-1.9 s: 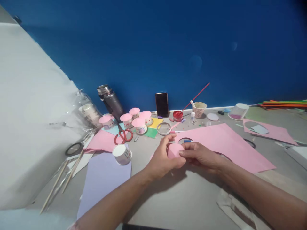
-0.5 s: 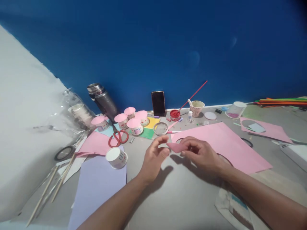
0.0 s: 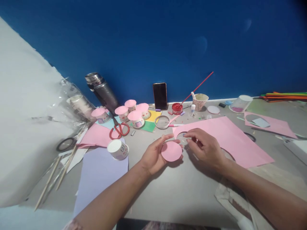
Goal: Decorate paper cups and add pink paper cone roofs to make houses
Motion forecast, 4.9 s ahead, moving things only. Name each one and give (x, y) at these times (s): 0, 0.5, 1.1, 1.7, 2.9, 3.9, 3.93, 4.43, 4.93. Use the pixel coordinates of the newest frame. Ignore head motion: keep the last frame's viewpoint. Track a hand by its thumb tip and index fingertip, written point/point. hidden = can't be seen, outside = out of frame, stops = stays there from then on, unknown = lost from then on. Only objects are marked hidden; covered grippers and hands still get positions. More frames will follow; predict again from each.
pink paper cone roof: (171, 151) (176, 151) (177, 152) (173, 155) (177, 162) (173, 149) (173, 148) (172, 147) (170, 145)
left hand: (166, 134)/(173, 136) (175, 150)/(178, 139) (177, 145)/(177, 141) (171, 142)/(171, 139) (175, 151)/(180, 147) (177, 147)/(176, 150) (177, 147)/(177, 150) (175, 146)/(176, 144) (167, 137)/(171, 137)
right hand: (189, 141)/(183, 139) (180, 151)/(190, 158) (181, 149)/(192, 156) (180, 152)/(184, 157) (181, 153)/(183, 157) (184, 142)/(194, 152) (184, 141)/(194, 151) (191, 133)/(195, 142) (190, 112)/(192, 111)

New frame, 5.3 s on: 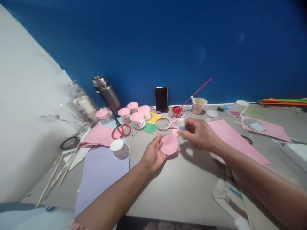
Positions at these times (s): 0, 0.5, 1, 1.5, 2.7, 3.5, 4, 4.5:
white and blue glue stick: (182, 126) (174, 145) (178, 141) (175, 146) (175, 143) (172, 144) (168, 145) (173, 141)
left hand: (161, 133)/(169, 136) (168, 140)/(172, 136) (172, 141)/(173, 135) (170, 140)/(170, 131) (165, 138)/(170, 131) (164, 138)/(172, 132) (155, 131)/(174, 134) (158, 137)/(167, 130)
right hand: (179, 130)/(187, 133) (172, 146)/(180, 149) (175, 142)/(181, 143) (173, 147)/(180, 149) (174, 144)/(181, 148) (173, 145)/(181, 150) (173, 148)/(175, 148) (174, 142)/(180, 147)

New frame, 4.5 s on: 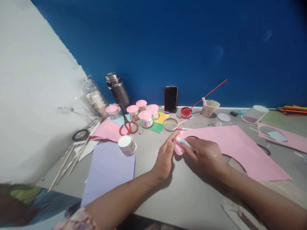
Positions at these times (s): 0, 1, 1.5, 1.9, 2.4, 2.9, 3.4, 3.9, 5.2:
white and blue glue stick: (183, 142) (184, 145) (183, 141) (183, 140) (181, 150) (185, 145) (189, 152) (208, 116) (199, 115)
left hand: (168, 137)/(176, 130) (169, 135)/(186, 134) unknown
right hand: (183, 144)/(189, 149) (183, 144)/(189, 151) (186, 137)/(194, 153) (185, 136)/(197, 153) (178, 150)/(179, 156) (181, 145)/(180, 147) (187, 150)/(187, 155) (206, 116)/(204, 120) (187, 144)/(188, 152)

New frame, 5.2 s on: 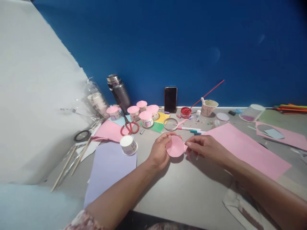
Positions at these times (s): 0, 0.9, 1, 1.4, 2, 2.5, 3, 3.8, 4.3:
pink paper cone roof: (176, 146) (177, 156) stops
white paper cup with drawn window: (129, 145) (129, 145) (129, 145) (128, 144) (130, 145) (149, 131) (163, 135) (169, 140) (172, 142)
white and blue glue stick: (198, 116) (198, 116) (198, 116) (198, 116) (199, 118) (199, 110) (184, 121) (176, 140) (186, 133)
left hand: (174, 135)/(175, 134) (176, 145)/(164, 122) (148, 142)/(131, 116) (133, 145)/(122, 135) (135, 148)/(127, 140) (149, 131)/(151, 127) (166, 141)/(161, 128) (166, 148)/(169, 137) (167, 148)/(169, 139)
right hand: (187, 143)/(188, 150) (186, 150)/(193, 157) (190, 145)/(194, 150) (219, 94)/(219, 98) (196, 118)/(199, 117) (195, 116)/(200, 119) (189, 126)/(186, 123) (178, 142)/(174, 140) (189, 131)/(188, 135)

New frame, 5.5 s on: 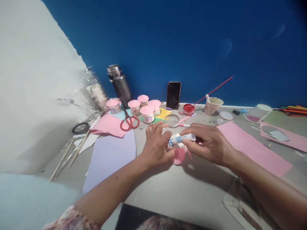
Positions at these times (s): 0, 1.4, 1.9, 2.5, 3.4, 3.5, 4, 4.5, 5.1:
white paper cup with drawn window: (174, 141) (175, 141) (170, 137) (175, 143) (173, 145) (173, 144) (177, 149) (172, 144) (172, 144)
white and blue glue stick: (184, 138) (192, 130) (189, 135) (188, 133) (194, 132) (193, 130) (189, 139) (196, 132) (191, 145)
left hand: (172, 147)/(171, 141) (170, 144)/(172, 137) (171, 143)/(168, 136) (169, 147)/(172, 142) (174, 151)/(172, 142) (174, 153)/(173, 142) (173, 154)/(174, 148) (174, 151)/(172, 141) (175, 154)/(172, 145)
right hand: (184, 139)/(181, 139) (193, 128)/(192, 133) (189, 134)/(186, 139) (188, 131)/(185, 132) (194, 132)/(188, 131) (193, 129)/(189, 129) (191, 137)/(186, 142) (197, 132)/(192, 131) (191, 145)/(186, 147)

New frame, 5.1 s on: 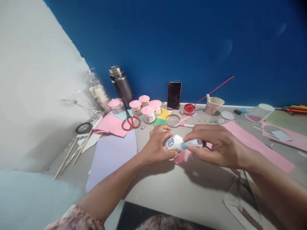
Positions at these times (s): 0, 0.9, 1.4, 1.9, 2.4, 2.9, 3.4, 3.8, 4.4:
white paper cup with drawn window: (173, 144) (179, 152) (176, 147) (176, 145) (176, 149) (177, 147) (175, 145) (177, 146) (169, 136)
white and blue glue stick: (190, 144) (190, 145) (201, 139) (198, 143) (192, 138) (195, 135) (194, 144) (191, 138) (209, 103)
left hand: (175, 154)/(172, 144) (179, 158)/(176, 150) (177, 157)/(175, 144) (177, 155)/(177, 143) (178, 159)/(178, 147) (177, 157)/(175, 146) (173, 150)/(173, 143) (174, 152)/(177, 142) (172, 142)/(169, 130)
right hand: (191, 144)/(185, 146) (191, 144)/(187, 149) (201, 140)/(196, 141) (198, 143)/(193, 148) (192, 137)/(184, 136) (195, 135)/(193, 138) (194, 141)/(192, 148) (194, 137)/(190, 143) (209, 108)/(207, 109)

